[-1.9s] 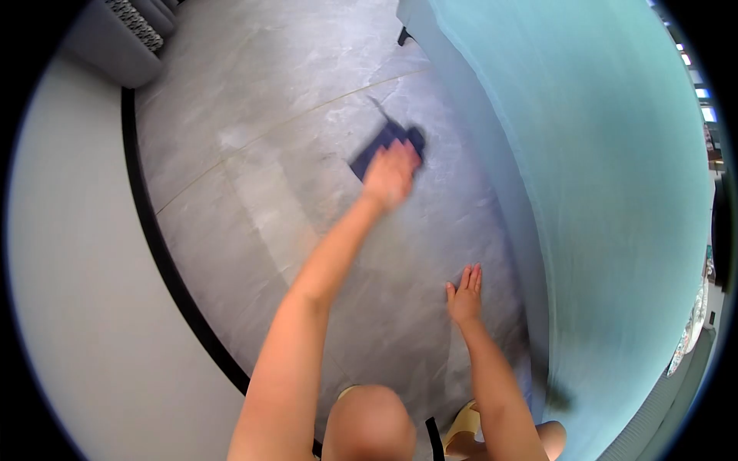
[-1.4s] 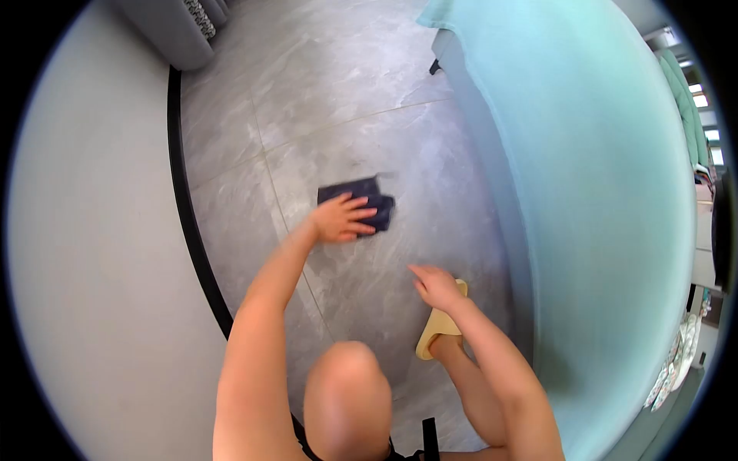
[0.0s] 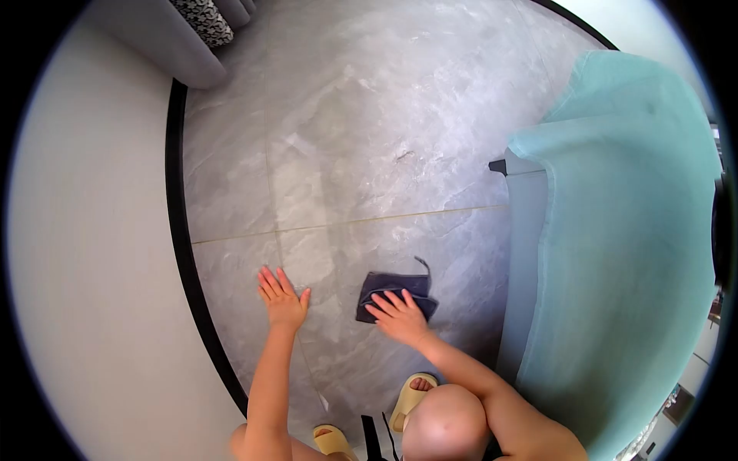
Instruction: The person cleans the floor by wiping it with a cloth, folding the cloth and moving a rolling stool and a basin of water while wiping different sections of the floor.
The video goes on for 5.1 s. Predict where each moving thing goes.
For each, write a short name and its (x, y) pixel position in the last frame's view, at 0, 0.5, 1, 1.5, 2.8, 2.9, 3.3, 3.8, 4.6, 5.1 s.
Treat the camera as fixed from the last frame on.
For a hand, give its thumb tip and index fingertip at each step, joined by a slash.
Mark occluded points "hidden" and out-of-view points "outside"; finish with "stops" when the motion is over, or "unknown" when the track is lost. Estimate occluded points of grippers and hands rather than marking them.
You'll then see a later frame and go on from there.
dark navy cloth: (395, 295) (432, 146) (390, 195) (374, 197) (467, 72) (485, 61) (420, 78) (443, 62) (529, 56) (503, 47)
left hand: (307, 290)/(275, 270) (306, 290)/(275, 270) (295, 249)/(297, 236) (290, 178)/(294, 157) (311, 106)/(293, 77) (310, 107)/(292, 77) unknown
right hand: (377, 318)/(367, 301) (405, 163)/(406, 140) (380, 226)/(364, 210) (355, 222)/(347, 199) (443, 83)/(444, 68) (459, 62)/(466, 50) (405, 96)/(399, 76) (421, 66)/(427, 50) (505, 51)/(512, 44) (519, 76)/(527, 72)

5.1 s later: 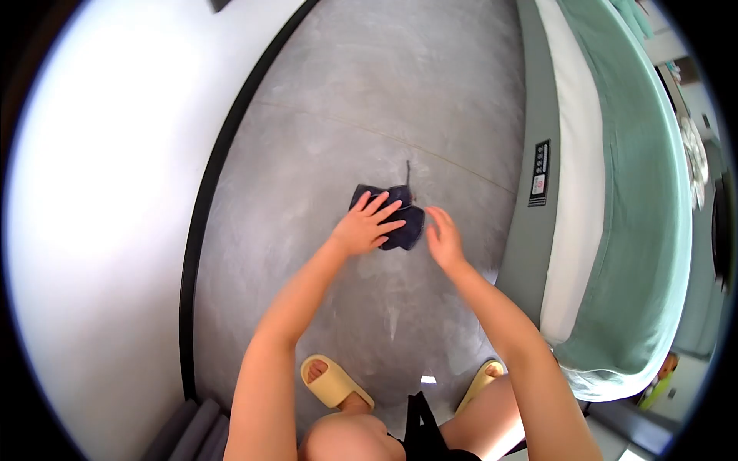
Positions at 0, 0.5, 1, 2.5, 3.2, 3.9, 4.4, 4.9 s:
dark navy cloth: (390, 214) (419, 255) (406, 199) (412, 133) (446, 93) (474, 82) (408, 172) (453, 57)
left hand: (383, 235)/(401, 222) (406, 276)/(429, 267) (396, 228)/(419, 215) (312, 152)/(309, 132) (310, 156)/(308, 134) (355, 134)/(324, 103) (357, 132)/(325, 101) unknown
right hand: (432, 225)/(431, 207) (459, 266)/(463, 252) (429, 256)/(447, 237) (393, 147)/(396, 128) (427, 101)/(431, 87) (459, 93)/(461, 79) (396, 192)/(390, 173) (435, 65)/(438, 54)

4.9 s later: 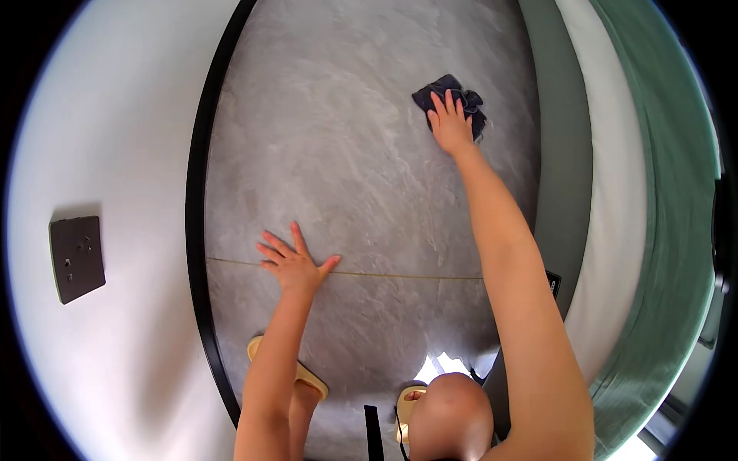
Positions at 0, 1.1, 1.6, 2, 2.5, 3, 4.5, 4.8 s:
dark navy cloth: (451, 105) (364, 278) (413, 161) (410, 246) (463, 124) (438, 173) (463, 48) (454, 53)
right hand: (426, 121)/(429, 101) (369, 303)/(356, 292) (399, 189)/(393, 166) (396, 276)/(391, 256) (444, 153)/(441, 130) (417, 170)/(455, 176) (445, 55)/(460, 41) (432, 60)/(454, 48)

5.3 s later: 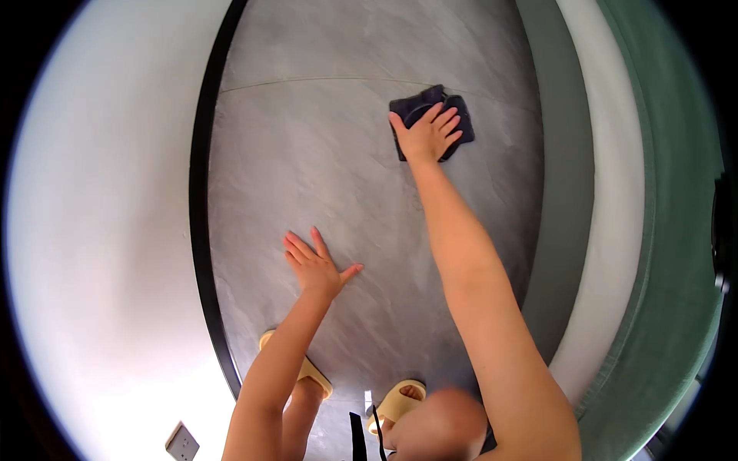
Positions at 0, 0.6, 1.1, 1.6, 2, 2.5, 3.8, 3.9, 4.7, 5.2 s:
dark navy cloth: (431, 121) (382, 245) (387, 216) (336, 301) (357, 164) (347, 265) (381, 199) (372, 208) (363, 152) (352, 84)
left hand: (363, 275)/(313, 240) (344, 306)/(310, 278) (406, 240)/(408, 217) (345, 333)/(355, 306) (372, 195)/(376, 158) (347, 299)/(368, 283) (304, 177)/(306, 155) (294, 164)/(289, 140) (284, 162)/(271, 138) (271, 160)/(253, 139)
right hand: (397, 137)/(444, 124) (356, 250)/(392, 232) (415, 255)/(435, 233) (437, 261)/(465, 246) (433, 265)/(462, 249) (438, 273)/(463, 255) (349, 216)/(351, 189) (340, 236)/(337, 210) (333, 170)/(331, 146) (322, 106)/(317, 89)

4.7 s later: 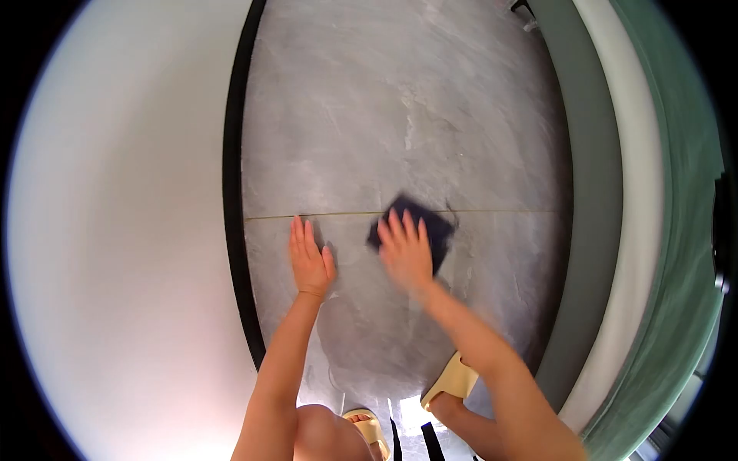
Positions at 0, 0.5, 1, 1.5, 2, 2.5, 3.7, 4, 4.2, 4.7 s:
dark navy cloth: (412, 232) (395, 153) (389, 194) (474, 233) (509, 212) (494, 303) (462, 113) (421, 162) (433, 188) (382, 296)
left hand: (325, 248)/(307, 222) (312, 250)/(285, 226) (310, 254)/(282, 230) (314, 251)/(291, 226) (318, 252)/(300, 227) unknown
right hand: (380, 252)/(376, 226) (361, 180)/(353, 159) (353, 204)/(359, 179) (453, 235)/(456, 219) (481, 228)/(482, 209) (477, 328)/(471, 312) (440, 132)/(435, 108) (418, 210)/(403, 189) (412, 211)/(405, 188) (380, 315)/(370, 305)

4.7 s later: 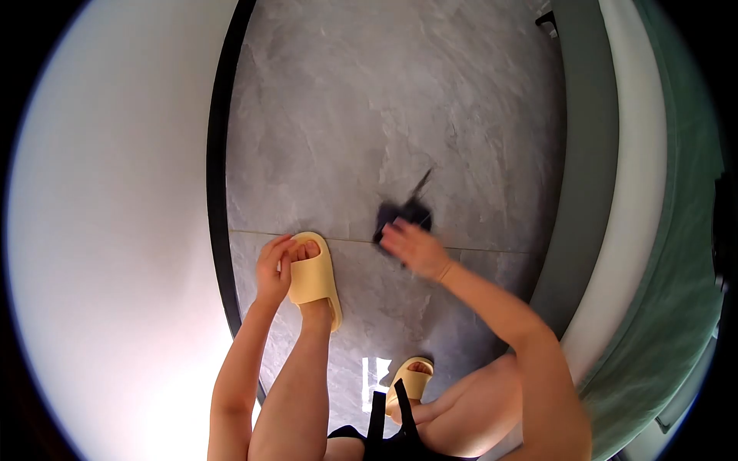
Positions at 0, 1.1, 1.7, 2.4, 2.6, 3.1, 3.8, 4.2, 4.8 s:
dark navy cloth: (402, 222) (476, 185) (499, 121) (523, 143) (542, 52) (519, 40) (482, 93) outside outside
left hand: (286, 253)/(294, 242) (329, 223)/(341, 211) (499, 163)/(517, 153) (503, 172)/(528, 165) (539, 82)/(556, 71) (515, 61)/(534, 52) (471, 113)/(496, 108) outside (377, 13)/outside
right hand: (396, 248)/(386, 232) (465, 226)/(450, 200) (511, 199)/(532, 209) (506, 202)/(532, 213) (492, 170)/(522, 170) (468, 159)/(499, 150) (463, 173)/(493, 157) (467, 177)/(498, 160) (504, 64)/(506, 74)

